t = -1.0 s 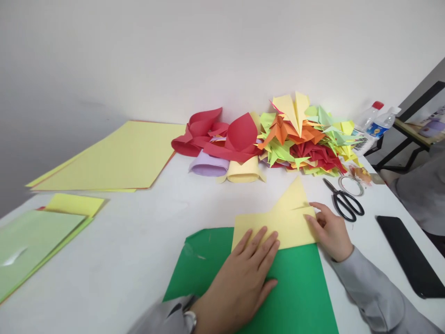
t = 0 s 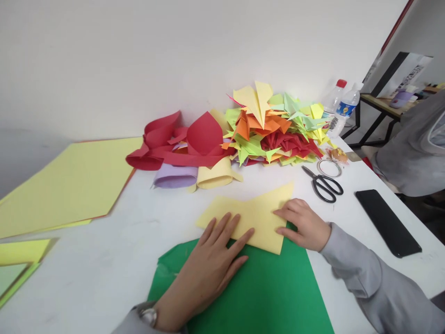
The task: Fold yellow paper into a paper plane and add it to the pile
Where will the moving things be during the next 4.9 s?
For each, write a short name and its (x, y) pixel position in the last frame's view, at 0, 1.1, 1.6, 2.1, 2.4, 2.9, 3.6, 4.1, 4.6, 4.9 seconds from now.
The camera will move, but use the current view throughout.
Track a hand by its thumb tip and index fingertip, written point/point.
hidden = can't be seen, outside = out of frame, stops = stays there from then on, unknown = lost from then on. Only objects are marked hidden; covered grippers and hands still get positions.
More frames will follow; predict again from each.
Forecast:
left hand: (244, 255)/(253, 230) (261, 277)/(272, 246) (261, 276)/(273, 246) (261, 276)/(276, 247) (262, 276)/(277, 248) (264, 277)/(279, 246) (264, 277)/(281, 251) stops
right hand: (277, 230)/(273, 214) (276, 225)/(275, 219) (276, 225)/(273, 215) (278, 221)/(272, 216) (287, 211)/(273, 212) stops

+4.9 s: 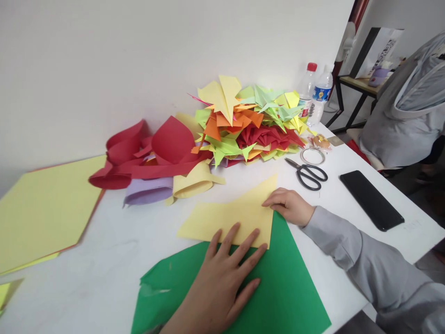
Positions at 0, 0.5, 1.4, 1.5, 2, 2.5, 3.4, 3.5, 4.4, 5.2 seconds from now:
left hand: (255, 275)/(270, 247) (256, 278)/(269, 246) (257, 280)/(269, 246) (259, 282)/(270, 247) (261, 291)/(270, 246) (264, 298)/(274, 251) (260, 308)/(252, 235) (252, 300)/(248, 232) (247, 305)/(247, 239) (240, 260)/(243, 233)
right hand: (271, 205)/(260, 208) (272, 204)/(260, 209) (270, 208)/(260, 208) (270, 208)/(260, 208) (263, 218)/(259, 215) (263, 218)/(256, 218) (254, 238)/(257, 222) (254, 239)/(257, 222) (257, 235)/(257, 221) (253, 237)/(246, 234)

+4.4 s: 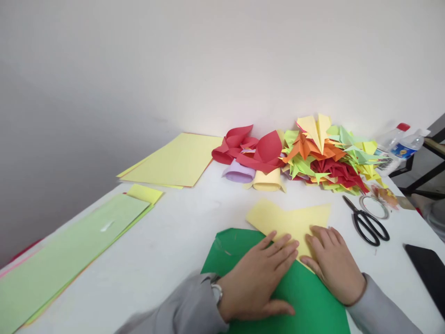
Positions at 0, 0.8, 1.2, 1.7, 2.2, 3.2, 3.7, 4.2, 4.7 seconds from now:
folded pale yellow paper: (292, 225) (293, 221) (297, 221) (310, 230) (306, 234) (309, 235) (310, 237) (312, 237) (319, 239)
left hand: (294, 314)/(302, 252) (289, 268)/(295, 244) (274, 232)/(277, 232) (287, 250)/(289, 252) (288, 254)/(286, 260) (290, 264)/(286, 274) (291, 272)/(284, 279) (293, 272)/(284, 277) (287, 265)/(278, 271)
right hand: (302, 254)/(305, 241) (306, 253)/(297, 247) (322, 242)/(311, 238) (315, 248)/(303, 248) (305, 253)/(299, 252) (300, 265)/(290, 264) (299, 269)/(289, 270) (300, 271)/(292, 276) (303, 267)/(293, 270)

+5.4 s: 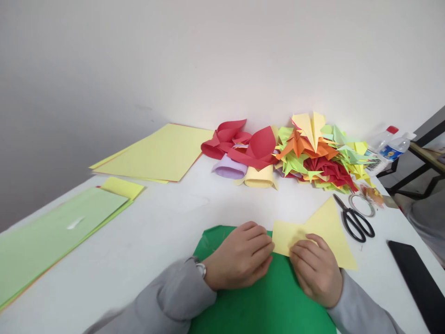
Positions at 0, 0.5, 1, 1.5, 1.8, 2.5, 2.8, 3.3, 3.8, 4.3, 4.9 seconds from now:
folded pale yellow paper: (315, 234) (307, 235) (305, 236) (296, 232) (294, 234) (290, 237) (289, 238) (284, 230) (276, 234) (270, 235) (263, 229)
left hand: (273, 254)/(276, 251) (281, 264)/(275, 269) (278, 263)/(277, 266) (279, 259)/(279, 260) (279, 261)/(279, 261) (281, 272)/(274, 274) (281, 267)/(276, 270) (270, 253)/(272, 253) (282, 269)/(278, 272) (278, 267)/(278, 267) (272, 257)/(273, 257)
right hand: (297, 260)/(287, 260) (291, 265)/(281, 266) (291, 264)/(284, 264) (294, 257)/(287, 256) (293, 261)/(284, 259) (292, 270)/(282, 266) (294, 267)/(286, 265) (305, 250)/(297, 248) (290, 270)/(283, 267) (295, 265)/(288, 261) (304, 254)/(298, 251)

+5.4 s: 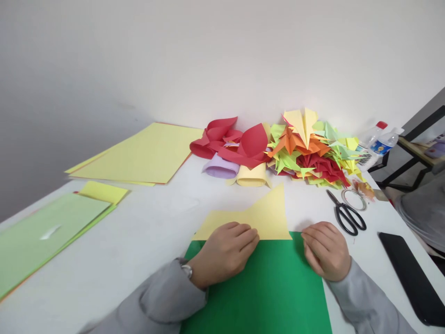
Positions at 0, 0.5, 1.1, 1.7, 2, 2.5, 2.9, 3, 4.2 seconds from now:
folded pale yellow paper: (250, 221) (254, 225) (248, 227) (256, 221) (266, 214) (249, 226) (250, 228) (251, 229) (272, 223)
left hand: (256, 242)/(260, 243) (264, 250)/(269, 250) (275, 267)/(273, 271) (263, 247)/(264, 251) (259, 239)/(260, 241) (269, 252)/(269, 253) (274, 260)/(272, 262) (275, 262)/(273, 263) (263, 247)/(263, 248)
right hand: (306, 243)/(298, 240) (294, 250)/(286, 248) (285, 263)/(276, 265) (301, 244)/(290, 243) (309, 236)/(299, 233) (296, 250)/(286, 247) (285, 259)/(276, 257) (285, 259)/(276, 258) (302, 240)/(296, 238)

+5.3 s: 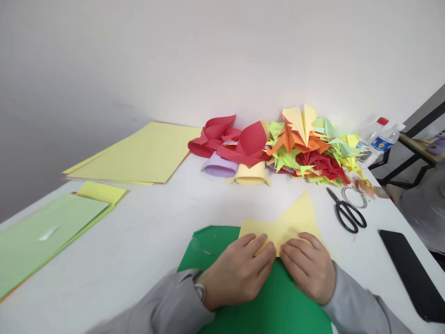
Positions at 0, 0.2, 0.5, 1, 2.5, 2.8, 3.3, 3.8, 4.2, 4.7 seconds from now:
folded pale yellow paper: (285, 233) (286, 232) (298, 225) (300, 227) (294, 228) (292, 232) (287, 230) (281, 233) (270, 221) (272, 223)
left hand: (272, 262)/(275, 259) (271, 260)/(275, 255) (261, 243)/(263, 242) (265, 252)/(268, 249) (269, 267)/(277, 265) (275, 272)/(273, 274) (266, 257)/(268, 258) (271, 263)/(268, 264) (257, 242)/(261, 241) (259, 245)/(263, 244)
right hand: (289, 262)/(279, 259) (291, 260)/(281, 257) (303, 250)/(290, 244) (290, 248)/(286, 245) (290, 256)/(279, 253) (282, 265)/(276, 265) (291, 255)/(282, 250) (284, 261)/(278, 257) (303, 239)/(295, 237) (292, 242)/(285, 236)

